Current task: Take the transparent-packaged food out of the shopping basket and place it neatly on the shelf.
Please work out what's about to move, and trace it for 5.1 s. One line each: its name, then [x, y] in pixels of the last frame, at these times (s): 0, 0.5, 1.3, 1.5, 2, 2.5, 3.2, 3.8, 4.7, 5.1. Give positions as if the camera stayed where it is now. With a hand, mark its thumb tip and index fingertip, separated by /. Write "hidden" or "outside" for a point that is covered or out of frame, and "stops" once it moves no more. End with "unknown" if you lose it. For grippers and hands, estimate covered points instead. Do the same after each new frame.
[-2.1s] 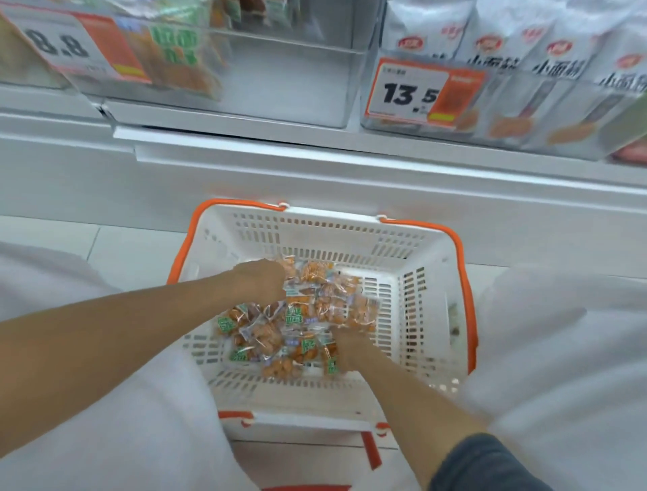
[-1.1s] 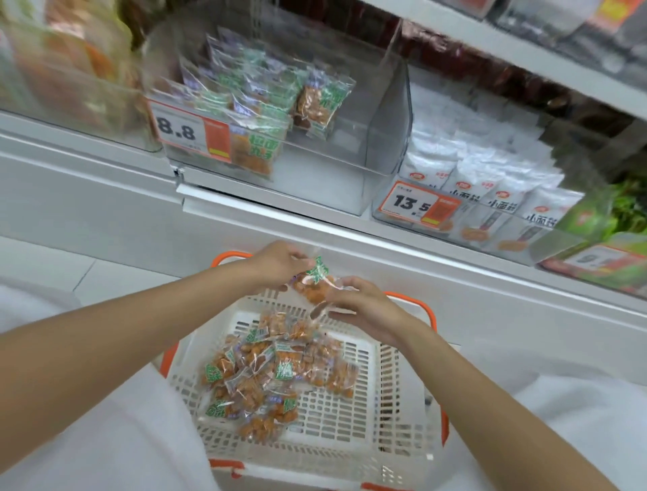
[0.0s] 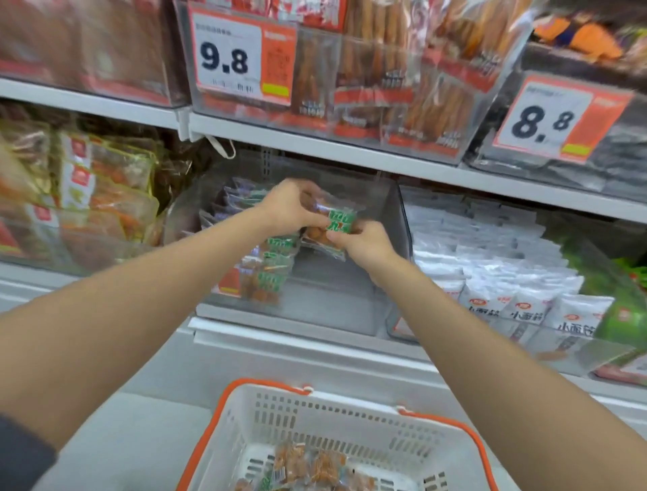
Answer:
clear snack packet with green label: [330, 227] [323, 228] [325, 228] [323, 238] [323, 238] [323, 238] [323, 238] [323, 238] hidden hidden
clear snack packet with green label: outside outside outside outside outside outside [365, 465] [342, 396] [320, 243] [319, 239]
left hand: [329, 225]/[320, 203] [307, 218]/[304, 208] [311, 216]/[306, 212] [316, 236]/[313, 237] [300, 415]/[294, 416] [300, 465]/[295, 472] [341, 465]/[331, 424] [330, 410]/[330, 392] [278, 260]/[275, 238] [277, 261]/[275, 240]
right hand: [325, 233]/[330, 232] [316, 243]/[329, 240] [325, 246]/[333, 249] [333, 249]/[327, 234] [339, 441]/[333, 436] outside [358, 433]/[353, 448] [351, 412]/[351, 405] [317, 240]/[345, 226] [298, 250]/[325, 241]

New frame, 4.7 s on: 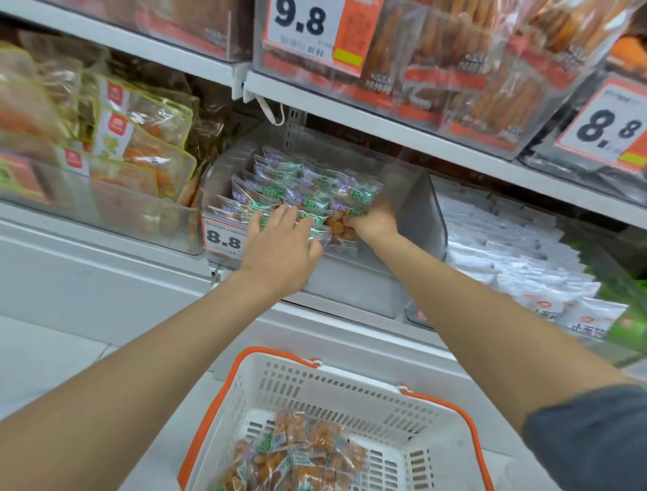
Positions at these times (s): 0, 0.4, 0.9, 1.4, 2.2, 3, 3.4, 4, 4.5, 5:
clear snack packet with green label: [310, 486] [310, 486] [310, 486] [310, 486] [307, 477] [351, 380] [366, 365] [390, 295] [346, 234] [344, 234]
left hand: [314, 235]/[308, 212] [312, 236]/[309, 214] [316, 236]/[315, 214] [333, 391]/[331, 382] [301, 426]/[295, 423] [354, 413]/[346, 379] [374, 345]/[363, 371] [385, 288]/[364, 300] [320, 200]/[325, 189] [320, 190]/[323, 187]
right hand: [344, 219]/[371, 208] [324, 227]/[349, 221] [365, 235]/[379, 217] [359, 390]/[352, 380] outside/[309, 466] [376, 379]/[356, 401] [370, 367]/[353, 375] [386, 317]/[393, 298] [340, 245]/[359, 242] [354, 242]/[366, 240]

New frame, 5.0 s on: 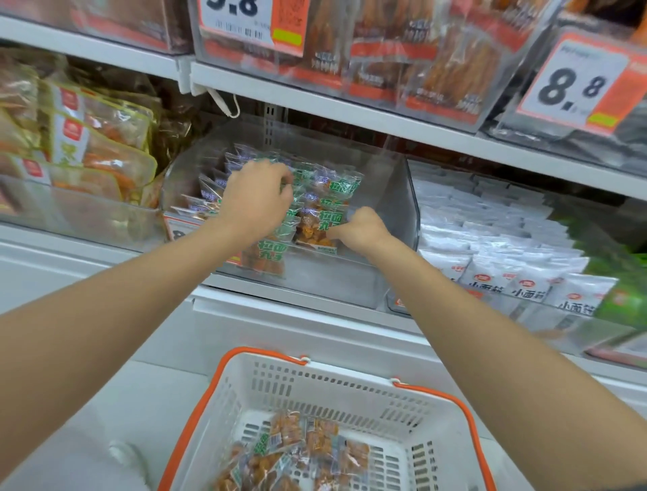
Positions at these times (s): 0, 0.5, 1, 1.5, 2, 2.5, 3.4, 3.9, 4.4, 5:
clear snack packet with green label: outside outside outside [340, 436] [352, 331] [366, 213] [318, 237] stops
left hand: [286, 182]/[291, 180] [307, 339]/[305, 331] [293, 413]/[296, 408] [329, 440]/[334, 388] [346, 350]/[349, 334] [331, 245]/[318, 205] [288, 240]/[273, 209] [305, 310]/[299, 315] [300, 402]/[296, 410] [296, 421]/[292, 423]
right hand: [329, 234]/[341, 231] [341, 350]/[330, 342] outside [350, 443]/[352, 404] [368, 349]/[370, 330] [372, 227]/[390, 213] [325, 246]/[351, 227] [343, 315]/[336, 304] [345, 466]/[345, 459] outside

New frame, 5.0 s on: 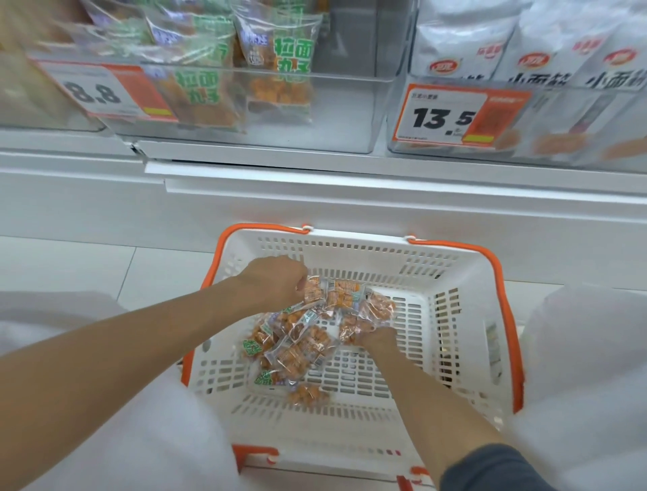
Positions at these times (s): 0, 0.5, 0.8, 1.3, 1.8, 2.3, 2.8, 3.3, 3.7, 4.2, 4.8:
clear snack packet with green label: [354, 329] [364, 320] [343, 274] [335, 234] [336, 204] outside [264, 65] [271, 71] stops
clear snack packet with green label: [378, 307] [378, 307] [378, 307] [378, 307] [378, 307] [378, 307] [378, 307] [378, 307] [370, 311] [361, 320] [336, 271]
left hand: [302, 285]/[300, 287] [310, 266]/[312, 272] [338, 226]/[332, 262] [327, 267]/[327, 205] [327, 249]/[340, 195] [189, 67]/[173, 26] [206, 86]/[171, 24] [294, 233]/[292, 242] [298, 278]/[298, 287] [301, 289]/[300, 297] [326, 299]/[336, 248]
right hand: [356, 343]/[368, 338] [365, 319]/[377, 325] [367, 284]/[371, 277] [366, 237]/[362, 246] [354, 210]/[354, 203] outside [306, 50]/[314, 20] [332, 250]/[331, 254] [376, 329]/[383, 317] [371, 335]/[373, 312] [337, 263]/[345, 266]

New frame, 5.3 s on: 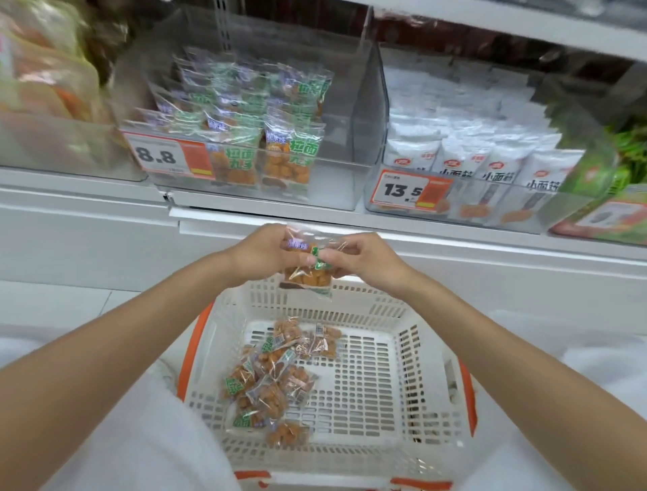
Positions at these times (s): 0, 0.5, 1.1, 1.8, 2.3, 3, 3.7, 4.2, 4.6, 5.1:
clear snack packet with green label: [311, 261] [323, 172] [288, 151] [291, 162] [284, 167] stops
left hand: [316, 259]/[315, 254] [323, 168]/[320, 155] [292, 125]/[290, 121] [291, 128]/[286, 119] [273, 124]/[281, 105] [263, 92]/[256, 72] [244, 91]/[242, 94] [266, 262]/[260, 262] [255, 342]/[248, 341] [228, 375]/[246, 346]
right hand: [320, 254]/[320, 259] [325, 190]/[329, 176] [311, 140]/[312, 147] [301, 107]/[313, 126] [297, 103]/[283, 135] [318, 47]/[316, 84] [297, 89]/[304, 109] [304, 248]/[297, 245] [333, 369]/[331, 360] [327, 363]/[321, 358]

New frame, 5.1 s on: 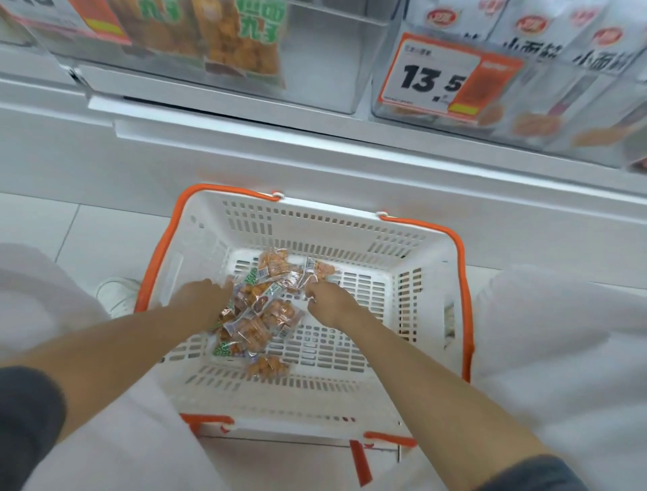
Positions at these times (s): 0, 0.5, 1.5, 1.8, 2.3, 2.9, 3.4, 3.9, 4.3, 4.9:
clear snack packet with green label: [225, 313] [258, 263] [285, 188] [287, 171] [315, 69] outside outside outside outside outside
left hand: [205, 306]/[227, 276] [254, 247]/[240, 238] [282, 210]/[295, 178] [288, 203]/[295, 172] [308, 76]/[313, 73] outside outside outside outside [241, 227]/[239, 224]
right hand: [313, 302]/[308, 295] [309, 252]/[307, 261] [301, 206]/[290, 194] [308, 193]/[297, 177] [335, 87]/[323, 70] outside outside outside outside [292, 287]/[282, 258]

